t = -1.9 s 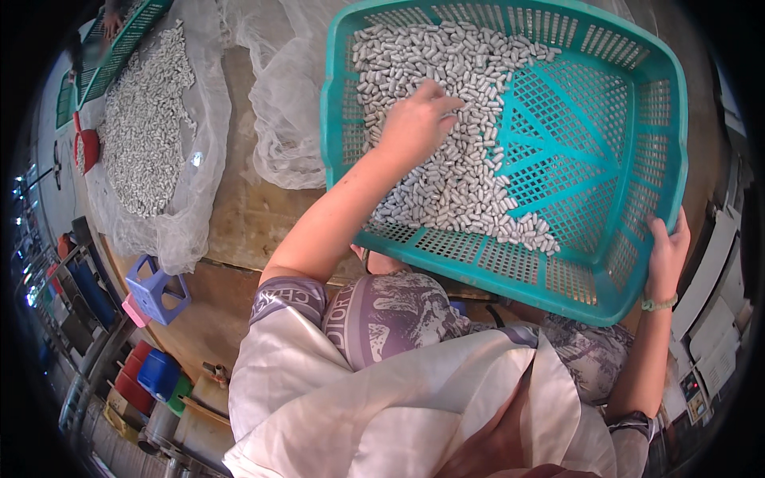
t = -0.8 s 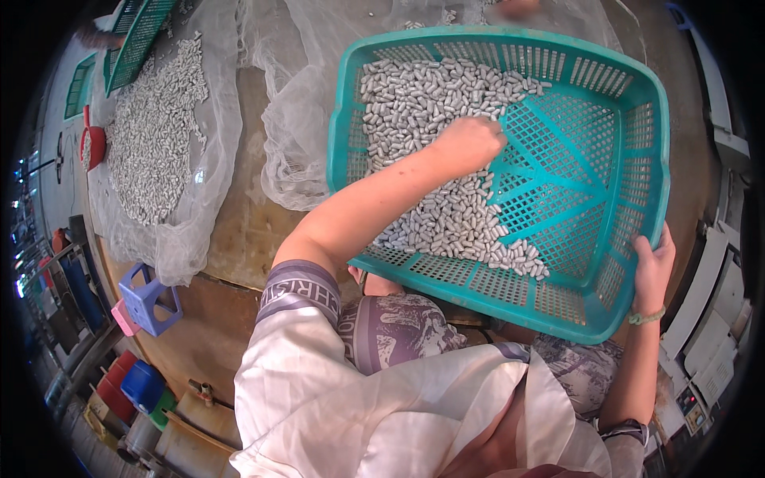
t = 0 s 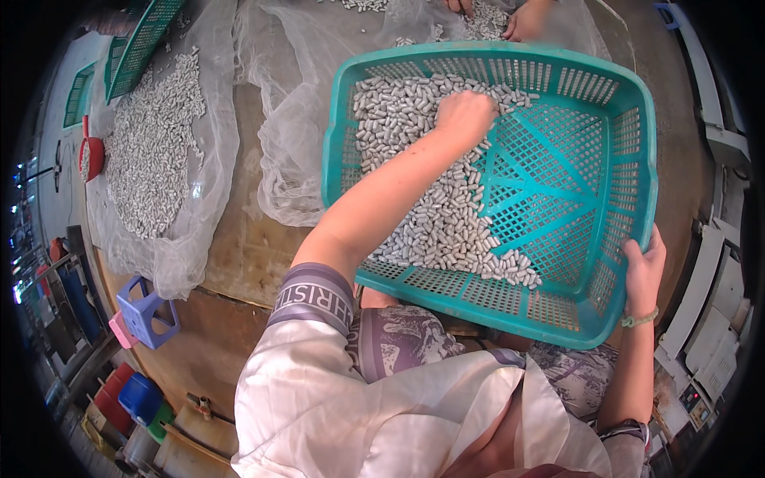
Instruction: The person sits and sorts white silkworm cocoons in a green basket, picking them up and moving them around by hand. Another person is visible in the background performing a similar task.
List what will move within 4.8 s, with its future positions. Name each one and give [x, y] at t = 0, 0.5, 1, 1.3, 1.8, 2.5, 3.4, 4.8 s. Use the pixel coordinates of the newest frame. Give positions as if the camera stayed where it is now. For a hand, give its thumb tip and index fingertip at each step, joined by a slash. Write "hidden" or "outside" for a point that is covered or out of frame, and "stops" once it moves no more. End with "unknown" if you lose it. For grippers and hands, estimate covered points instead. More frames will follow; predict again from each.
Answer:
left hand: [488, 115]/[488, 115] [492, 109]/[492, 104] [500, 105]/[500, 100] [507, 105]/[514, 96] [490, 110]/[489, 107] [491, 95]/[493, 95] [490, 117]/[487, 114] [497, 263]/[497, 259]

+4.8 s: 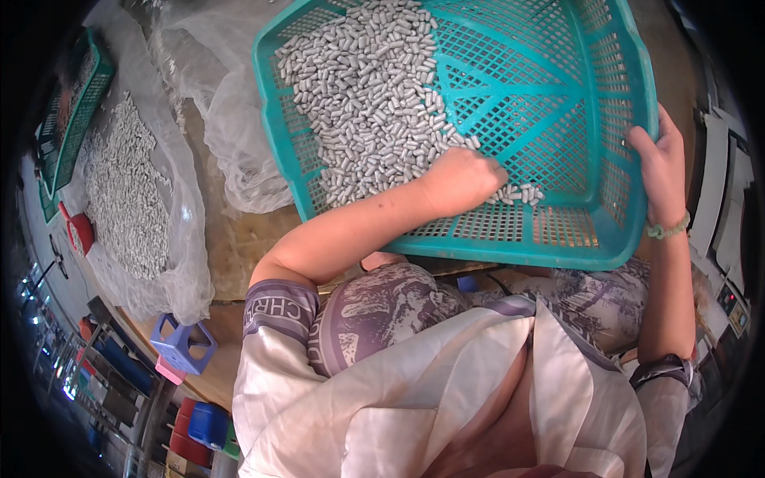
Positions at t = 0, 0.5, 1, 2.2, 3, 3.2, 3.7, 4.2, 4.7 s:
green plastic basket: [469, 108] [469, 107] [470, 108] [462, 112] [463, 108] [457, 105] [458, 101] [457, 97] [459, 104]
heap of white silkworm cocoons: [377, 105] [374, 104] [375, 104] [379, 113] [379, 113] [379, 113] [381, 115] [381, 117] [394, 112]
left hand: [490, 186]/[488, 181] [505, 193]/[506, 187] [521, 192]/[526, 186] [428, 120]/[433, 110] [399, 82]/[404, 73] [244, 47]/[240, 40] [381, 98]/[342, 60] [388, 114]/[347, 71] [468, 100]/[480, 64]

